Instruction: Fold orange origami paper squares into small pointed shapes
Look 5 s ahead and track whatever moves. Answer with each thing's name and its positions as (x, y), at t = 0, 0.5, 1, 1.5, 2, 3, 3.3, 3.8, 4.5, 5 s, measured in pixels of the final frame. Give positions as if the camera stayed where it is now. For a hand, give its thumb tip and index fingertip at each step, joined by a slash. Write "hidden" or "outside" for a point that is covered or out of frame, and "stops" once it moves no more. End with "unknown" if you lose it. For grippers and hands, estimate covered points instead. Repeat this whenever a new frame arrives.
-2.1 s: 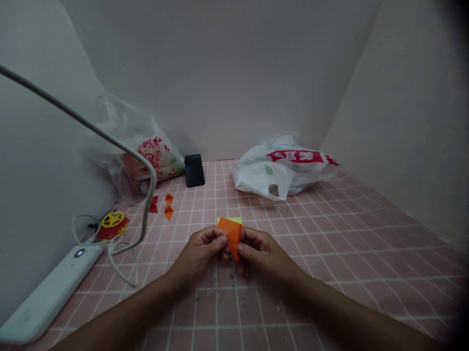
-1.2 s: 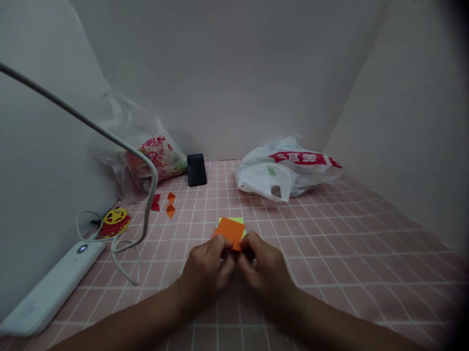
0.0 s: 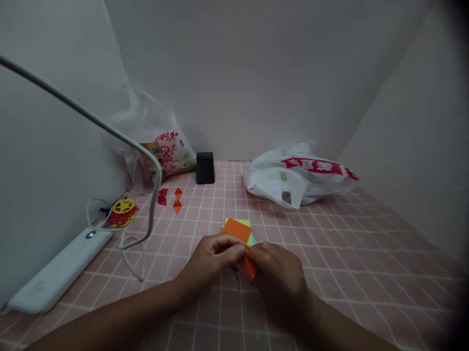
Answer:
small folded orange origami paper: (249, 263) (250, 264) (246, 263) (246, 259) (245, 252) (244, 237) (244, 238) (239, 246) (237, 249) (236, 250)
left hand: (245, 247)/(249, 254) (246, 249)/(245, 258) (246, 247)/(240, 259) (244, 246)/(234, 253) (242, 242)/(233, 247) (239, 239)/(234, 239) (242, 245)/(234, 237) (238, 243)/(240, 246) (240, 241)/(238, 248) (241, 240)/(238, 248)
right hand: (251, 258)/(243, 261) (250, 253)/(246, 258) (247, 255)/(240, 260) (249, 251)/(241, 254) (246, 247)/(245, 239) (247, 242)/(253, 240) (249, 243)/(249, 243) (245, 250)/(241, 256) stops

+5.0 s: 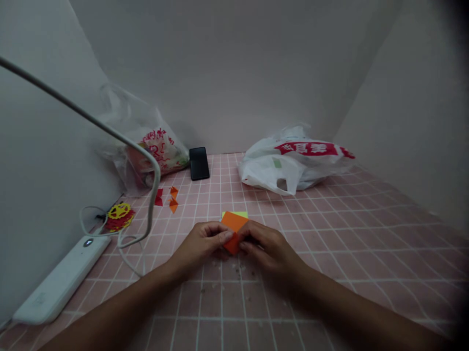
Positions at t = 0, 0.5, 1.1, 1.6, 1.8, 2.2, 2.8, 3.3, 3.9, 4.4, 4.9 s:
left hand: (236, 233)/(235, 240) (232, 236)/(233, 246) (230, 235)/(233, 244) (231, 235)/(233, 243) (231, 236)/(233, 244) (233, 238)/(235, 244) (235, 238)/(237, 241) (237, 239)/(236, 245) (239, 244)/(238, 245) stops
right hand: (243, 244)/(240, 251) (239, 244)/(239, 255) (237, 251)/(234, 259) (243, 243)/(247, 252) (242, 241)/(247, 247) (236, 242)/(244, 247) (237, 244)/(244, 248) (239, 244)/(244, 248) (240, 245)/(244, 251) stops

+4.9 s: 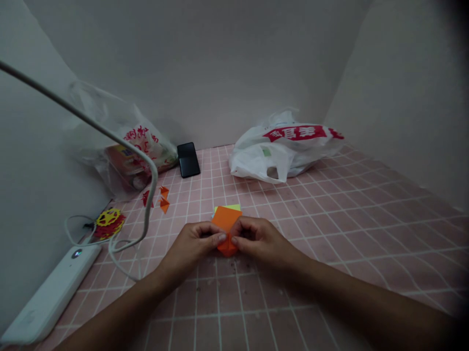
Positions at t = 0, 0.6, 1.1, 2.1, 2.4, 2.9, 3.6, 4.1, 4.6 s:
left hand: (230, 237)/(227, 243) (229, 239)/(227, 242) (225, 237)/(222, 240) (230, 238)/(227, 242) (228, 234)/(227, 243) (224, 230)/(223, 237) (220, 232)/(222, 242) (219, 232)/(221, 240) (227, 234)/(225, 242)

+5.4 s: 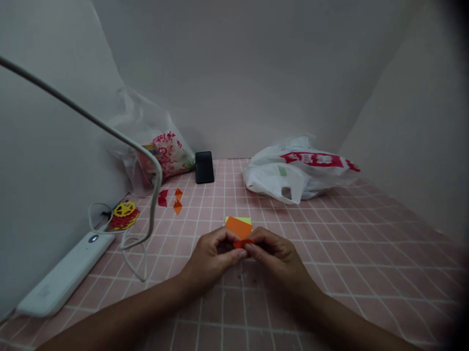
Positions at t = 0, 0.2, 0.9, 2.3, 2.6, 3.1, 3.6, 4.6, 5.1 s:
small folded orange origami paper: (242, 244) (242, 243) (242, 250) (241, 253) (241, 253) (242, 249) (236, 256) (239, 240) (243, 246)
left hand: (247, 253)/(241, 250) (243, 247)/(240, 249) (241, 248)/(240, 252) (241, 245)/(234, 250) (238, 240)/(231, 252) (244, 241)/(231, 254) (242, 239)/(231, 253) (241, 244)/(234, 252) (246, 247)/(236, 253)
right hand: (244, 245)/(245, 251) (244, 245)/(247, 251) (243, 245)/(245, 250) (244, 244)/(252, 255) (242, 244)/(251, 255) (244, 239)/(249, 253) (239, 246)/(245, 261) (240, 241)/(244, 244) (247, 232)/(248, 251)

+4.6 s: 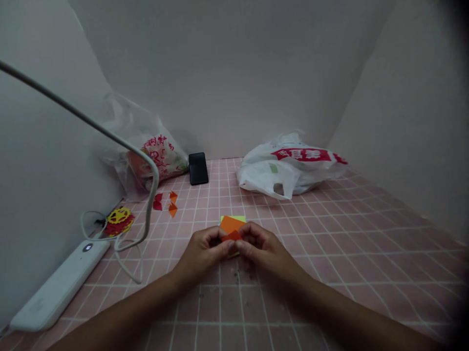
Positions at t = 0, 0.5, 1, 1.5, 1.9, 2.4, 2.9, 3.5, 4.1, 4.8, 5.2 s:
left hand: (235, 242)/(229, 251) (240, 245)/(231, 252) (237, 238)/(233, 246) (238, 242)/(232, 248) (232, 236)/(227, 247) (235, 239)/(232, 246) (234, 243)/(228, 228) (234, 243)/(229, 233) (233, 238)/(229, 240) (229, 227)/(230, 235) (234, 235)/(232, 234)
right hand: (234, 240)/(238, 242) (241, 231)/(243, 249) (235, 240)/(239, 248) (238, 240)/(245, 250) (231, 248)/(235, 257) (238, 242)/(239, 253) (236, 243)/(240, 237) (236, 244)/(240, 240) (236, 243)/(238, 244) (234, 247)/(234, 239) (236, 238)/(239, 238)

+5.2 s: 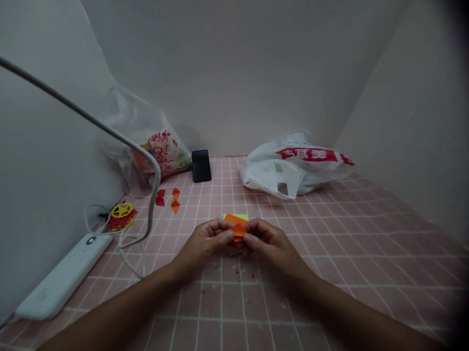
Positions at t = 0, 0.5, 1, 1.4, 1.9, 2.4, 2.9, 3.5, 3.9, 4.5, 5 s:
small folded orange origami paper: (238, 232) (236, 237) (236, 239) (238, 241) (239, 242) stops
left hand: (237, 233)/(236, 231) (239, 238)/(236, 233) (239, 241)/(239, 236) (238, 242)/(238, 240) (237, 240)/(237, 241) (236, 241)/(236, 244) (237, 242)/(237, 245) (237, 242)/(238, 243) (237, 238)/(234, 242) (235, 238)/(234, 241) (238, 242)/(236, 244)
right hand: (240, 235)/(242, 236) (241, 234)/(243, 237) (244, 239)/(239, 241) (244, 240)/(244, 246) (243, 239)/(247, 246) (240, 241)/(243, 234) (244, 239)/(246, 244) (246, 239)/(246, 245) (246, 232)/(245, 240) (243, 239)/(245, 244) (244, 239)/(245, 245)

